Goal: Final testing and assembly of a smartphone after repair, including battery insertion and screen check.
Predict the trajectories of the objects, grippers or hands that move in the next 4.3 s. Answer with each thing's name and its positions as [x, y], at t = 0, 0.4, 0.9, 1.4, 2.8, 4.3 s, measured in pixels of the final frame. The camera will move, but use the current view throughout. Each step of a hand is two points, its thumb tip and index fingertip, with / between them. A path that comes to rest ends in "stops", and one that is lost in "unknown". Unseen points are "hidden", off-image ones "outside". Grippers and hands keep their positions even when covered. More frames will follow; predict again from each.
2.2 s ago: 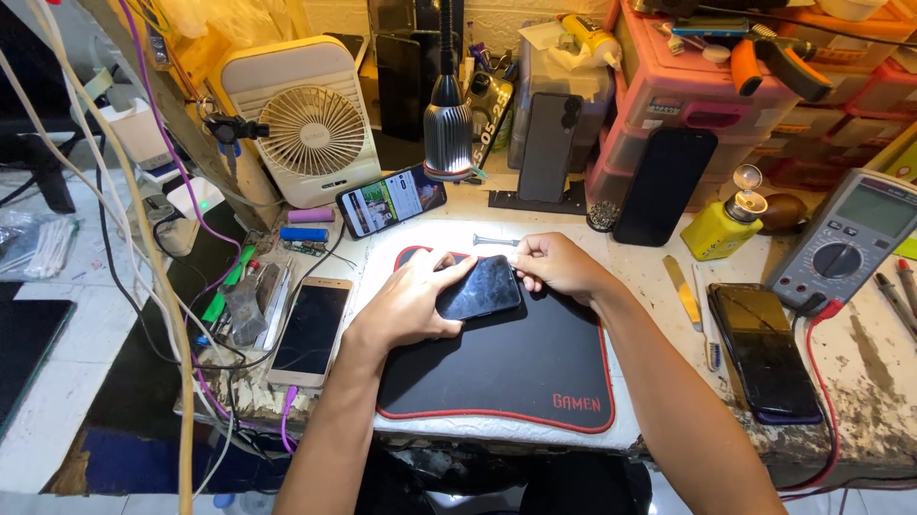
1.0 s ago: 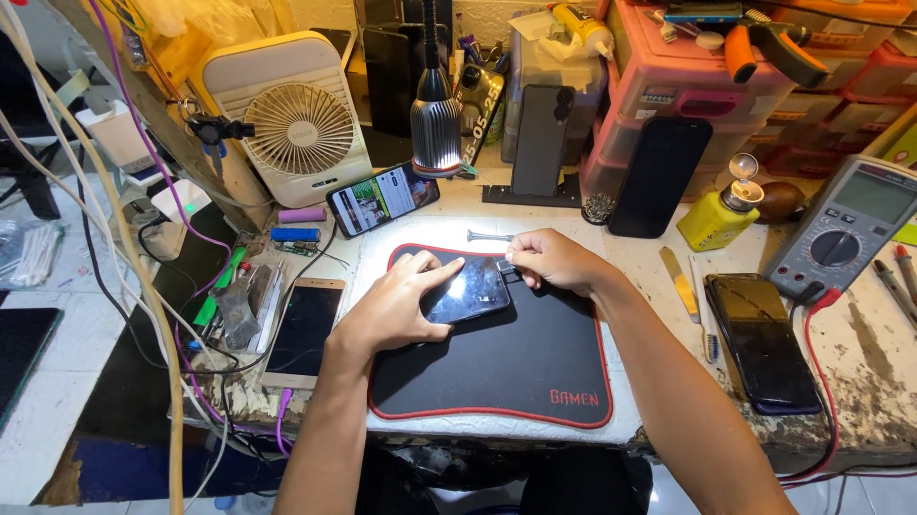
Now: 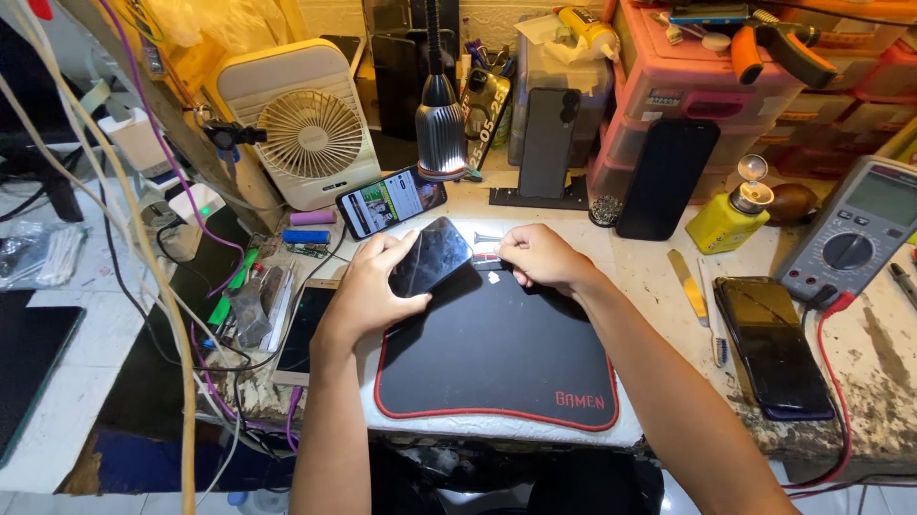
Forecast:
black smartphone with cracked screen: [430, 259] [417, 249] [413, 245] [409, 242] [405, 233] [467, 243]
small black SIM tray: [487, 265] [464, 255] [446, 260] [446, 260] [446, 260] hidden
tiny white SIM card: [493, 278] [493, 278] [492, 275] [494, 276] [449, 258] hidden
left hand: [428, 300]/[414, 235] [419, 289]/[397, 223] [415, 283]/[390, 221] [412, 278]/[385, 220] [410, 274]/[378, 212] [435, 196]/[488, 197]
right hand: [499, 252]/[504, 266] [480, 253]/[477, 253] [499, 278]/[490, 266] [495, 279]/[489, 270] [458, 260]/[457, 251] [479, 267]/[480, 240]

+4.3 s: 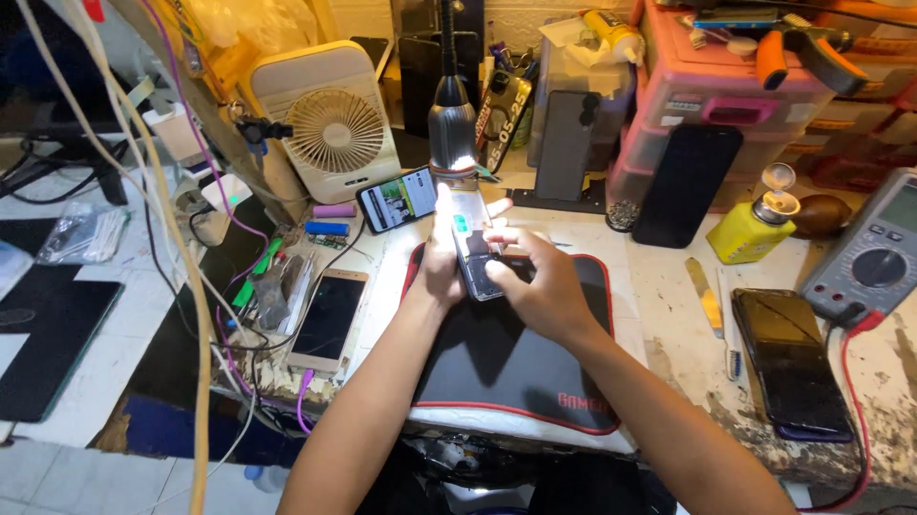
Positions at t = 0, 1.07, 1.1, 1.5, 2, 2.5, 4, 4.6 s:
black smartphone with cracked screen: [474, 243] [515, 237] [514, 232] [552, 234] [526, 260] [523, 272] [512, 251] [508, 251]
left hand: [445, 196]/[498, 199] [487, 249]/[498, 248] [485, 248]/[497, 248] [488, 240]/[507, 240] [515, 250]/[565, 264] [509, 258]/[562, 251] [498, 253]/[541, 230] [494, 251]/[537, 234]
right hand: [484, 267]/[486, 241] [557, 219]/[531, 223] [555, 221]/[529, 220] [546, 235]/[537, 222] [545, 252]/[538, 268] [833, 292]/[833, 265] outside outside

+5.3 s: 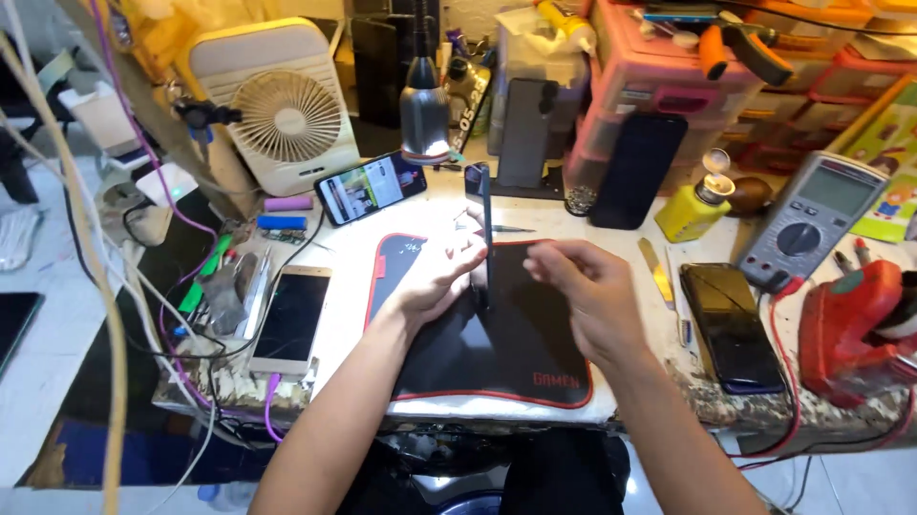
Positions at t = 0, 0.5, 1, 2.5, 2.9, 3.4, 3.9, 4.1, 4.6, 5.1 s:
black smartphone with cracked screen: [486, 240] [446, 224] [450, 225] [449, 231] [448, 232] [447, 235] [427, 231] [425, 233] [447, 244] [474, 251]
strip of clear tape: [640, 281] [473, 233] [470, 230] [464, 214] [462, 208] hidden hidden hidden hidden hidden
left hand: [494, 244]/[492, 230] [470, 230]/[454, 212] [470, 236]/[417, 189] [457, 234]/[458, 224] [457, 234]/[457, 222] [446, 232]/[452, 229] [410, 213]/[437, 210] [409, 208]/[442, 218] [443, 238]/[467, 224] [485, 251]/[461, 164]
right hand: [539, 247]/[537, 247] [476, 219]/[477, 218] [475, 219]/[475, 218] [470, 208]/[468, 205] [468, 206]/[467, 201] [480, 182]/[477, 173] [435, 242]/[430, 203] [436, 232]/[450, 184] [513, 184]/[497, 180] [491, 241]/[484, 200]

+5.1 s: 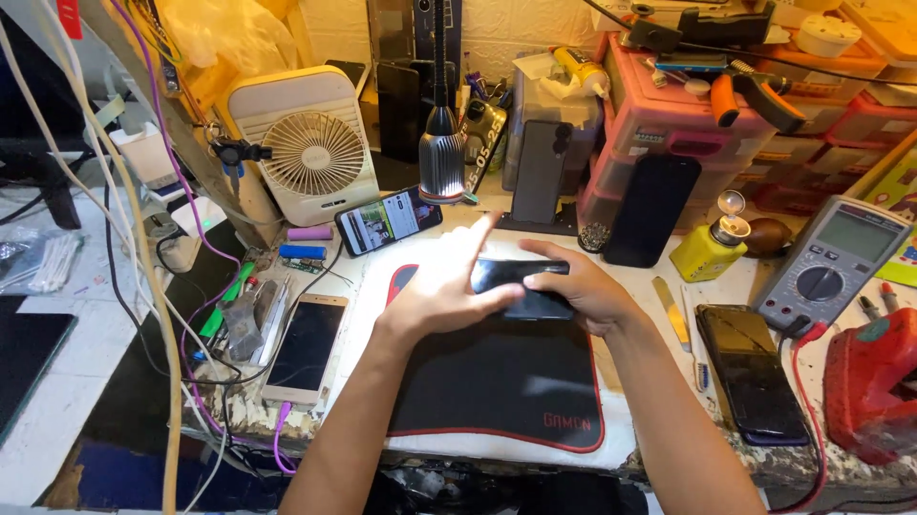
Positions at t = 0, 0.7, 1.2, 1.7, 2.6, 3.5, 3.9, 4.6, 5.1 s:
black smartphone with cracked screen: [509, 289] [467, 249] [459, 247] [459, 251] [455, 257] [445, 249] stops
left hand: [520, 291]/[501, 205] [458, 230]/[454, 228] [441, 225]/[448, 227] [447, 228]/[462, 233] [451, 230]/[462, 232] [450, 229]/[431, 224] [455, 229]/[424, 218] [467, 232]/[427, 216] [469, 236]/[426, 214]
right hand: [527, 280]/[522, 239] [503, 284]/[489, 267] [494, 296]/[490, 261] [504, 281]/[500, 248] [498, 284]/[490, 260] [492, 288]/[480, 273] [491, 290]/[482, 273] [491, 295]/[488, 276] [491, 298]/[487, 282]

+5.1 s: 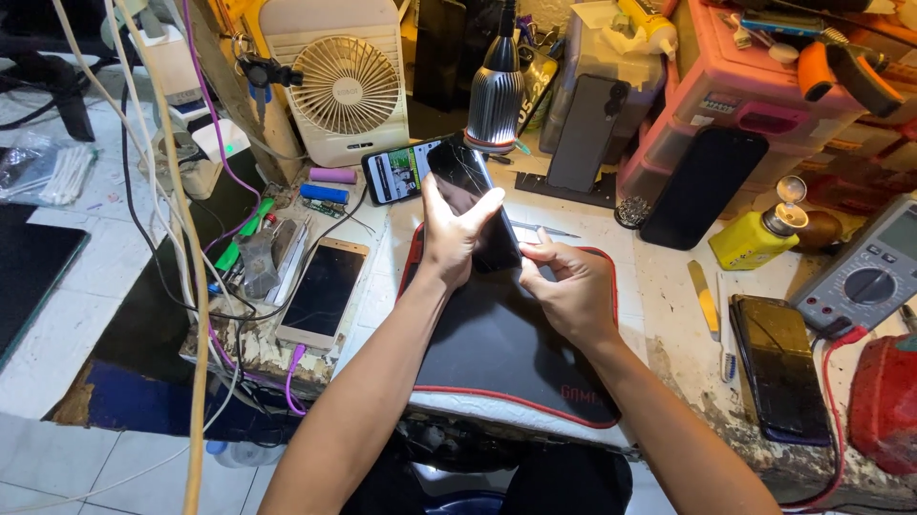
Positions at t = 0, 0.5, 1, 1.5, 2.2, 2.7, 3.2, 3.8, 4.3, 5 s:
black smartphone with cracked screen: [474, 205] [479, 204] [502, 222] [520, 244] [521, 237] [522, 252] [512, 267] [519, 275] [506, 280] [528, 249]
left hand: [505, 197]/[460, 168] [502, 193]/[471, 169] [510, 201]/[493, 169] [547, 226]/[533, 175] [553, 258]/[526, 176] [532, 298]/[530, 204] [518, 313]/[517, 221] [518, 322]/[526, 229] [523, 327]/[537, 226] [540, 283]/[535, 170]
right hand: [521, 265]/[520, 247] [519, 259]/[518, 240] [530, 257]/[531, 246] [542, 237]/[563, 164] [575, 213]/[566, 198] [568, 259]/[549, 208] [562, 272]/[539, 235] [560, 264]/[539, 239] [562, 262]/[542, 227] [571, 239]/[575, 209]

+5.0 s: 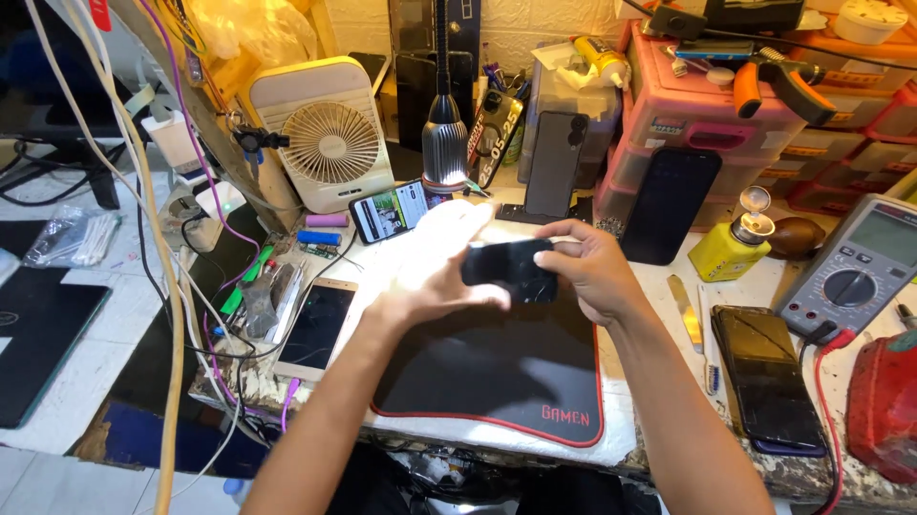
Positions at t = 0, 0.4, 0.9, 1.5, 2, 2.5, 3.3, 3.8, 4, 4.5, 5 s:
black smartphone with cracked screen: [494, 273] [463, 245] [439, 241] [448, 246] [475, 273] [483, 284] [487, 287] [482, 285] [484, 288] [481, 284] [491, 292]
left hand: [507, 305]/[493, 202] [458, 225]/[457, 216] [436, 212]/[431, 206] [459, 225]/[431, 198] [494, 257]/[484, 220] [497, 270]/[496, 235] [507, 272]/[503, 232] [511, 292]/[496, 233] [515, 300]/[502, 240] [514, 300]/[499, 245] [513, 327]/[507, 251]
right hand: [534, 261]/[536, 233] [504, 268]/[515, 251] [475, 293]/[468, 264] [489, 290]/[482, 260] [494, 279]/[506, 233] [494, 283]/[495, 202] [504, 257]/[499, 211] [516, 242]/[507, 224] [517, 248]/[508, 232] [517, 252]/[502, 238] [535, 285]/[520, 228]

